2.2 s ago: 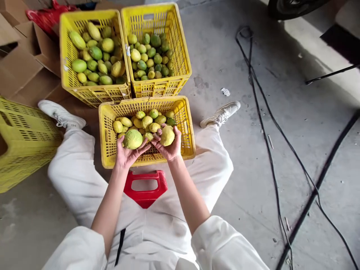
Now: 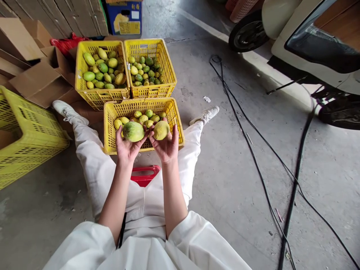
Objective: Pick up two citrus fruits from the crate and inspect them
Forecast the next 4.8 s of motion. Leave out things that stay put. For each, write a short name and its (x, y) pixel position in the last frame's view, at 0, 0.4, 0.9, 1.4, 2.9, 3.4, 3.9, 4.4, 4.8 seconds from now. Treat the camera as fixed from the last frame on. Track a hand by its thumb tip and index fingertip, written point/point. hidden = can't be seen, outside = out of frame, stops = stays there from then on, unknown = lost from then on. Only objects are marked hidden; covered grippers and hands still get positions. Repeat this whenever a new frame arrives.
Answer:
large green citrus fruit: (133, 132) (128, 127) (133, 124) (138, 130) (137, 138) (135, 137) (134, 133) (136, 130) (136, 130)
left hand: (120, 124)/(132, 121) (115, 123)/(126, 115) (124, 125)/(130, 116) (130, 125)/(137, 120) (129, 128)/(140, 125) (126, 126)/(137, 125) (124, 123)/(139, 120) (123, 125)/(132, 117) (122, 123)/(134, 119)

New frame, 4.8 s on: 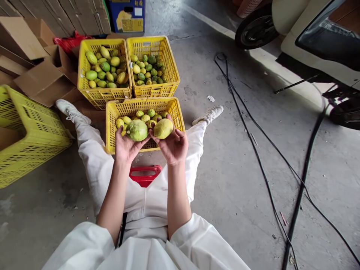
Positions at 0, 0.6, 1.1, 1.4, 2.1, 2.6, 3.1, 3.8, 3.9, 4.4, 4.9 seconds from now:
large green citrus fruit: (137, 130) (136, 136) (138, 133) (137, 129) (139, 132) (136, 135) (125, 138) (128, 157) (131, 152) (132, 128) (138, 130)
yellow lemon: (163, 129) (163, 130) (164, 134) (166, 128) (164, 126) (170, 132) (171, 135) (164, 137) (162, 136) (175, 135) (169, 125)
left hand: (124, 124)/(135, 120) (128, 126)/(139, 127) (135, 128)/(139, 126) (125, 125)/(135, 122) (126, 128)/(132, 120) (125, 123)/(139, 123) (108, 126)/(129, 125) (129, 128)/(126, 138) (130, 128)/(128, 137) (122, 123)/(131, 119) (125, 128)/(127, 115)
right hand: (173, 128)/(171, 118) (172, 128)/(167, 119) (168, 125)/(164, 123) (176, 127)/(171, 118) (177, 128)/(172, 117) (179, 127)/(173, 120) (180, 134)/(177, 122) (172, 138)/(166, 118) (169, 136)/(164, 118) (182, 124)/(172, 115) (176, 130)/(175, 116)

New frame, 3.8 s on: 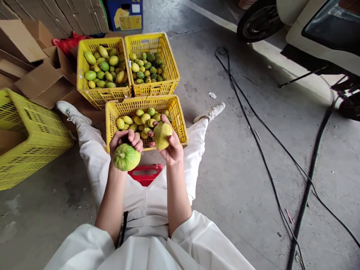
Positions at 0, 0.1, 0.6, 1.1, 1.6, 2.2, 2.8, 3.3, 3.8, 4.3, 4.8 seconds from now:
large green citrus fruit: (127, 157) (130, 152) (131, 128) (136, 130) (130, 130) (134, 135) stops
yellow lemon: (162, 136) (161, 135) (174, 134) (167, 124) (164, 127) (159, 134) (162, 134) (163, 131) (169, 131) (161, 126) (164, 130)
left hand: (127, 128)/(125, 138) (128, 128)/(127, 137) (120, 123)/(129, 119) (123, 128)/(125, 114) (121, 124)/(129, 120) (126, 128)/(132, 125) (123, 127)/(133, 123) (126, 128)/(130, 119) (132, 134)/(133, 120) (133, 129)/(133, 118) (134, 132)/(134, 122)
right hand: (171, 137)/(164, 117) (167, 135)/(163, 117) (181, 122)/(170, 113) (174, 128)/(173, 115) (173, 126)/(168, 115) (165, 128)/(162, 123) (167, 126)/(164, 123) (169, 126)/(164, 121) (173, 125)/(169, 118) (167, 128)/(167, 116) (173, 127)/(168, 117)

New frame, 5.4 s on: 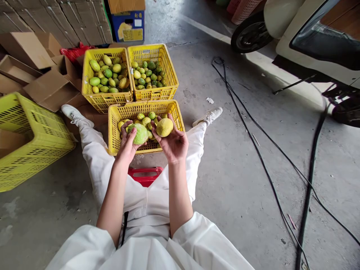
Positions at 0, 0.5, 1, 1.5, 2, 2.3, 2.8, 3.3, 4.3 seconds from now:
yellow lemon: (164, 127) (164, 133) (166, 124) (165, 126) (170, 132) (167, 124) (175, 127) (154, 146) hidden
left hand: (135, 128)/(132, 124) (144, 134)/(134, 127) (134, 128)/(134, 123) (131, 129)/(131, 122) (127, 128)/(130, 117) (132, 132)/(129, 120) (139, 133)/(129, 121) (133, 133)/(132, 135) (126, 129)/(128, 128)
right hand: (174, 128)/(170, 115) (170, 125)/(168, 118) (174, 125)/(169, 114) (174, 128)/(172, 114) (179, 123)/(169, 119) (173, 128)/(172, 116) (185, 122)/(176, 119) (156, 138)/(155, 139) (153, 155)/(153, 151)

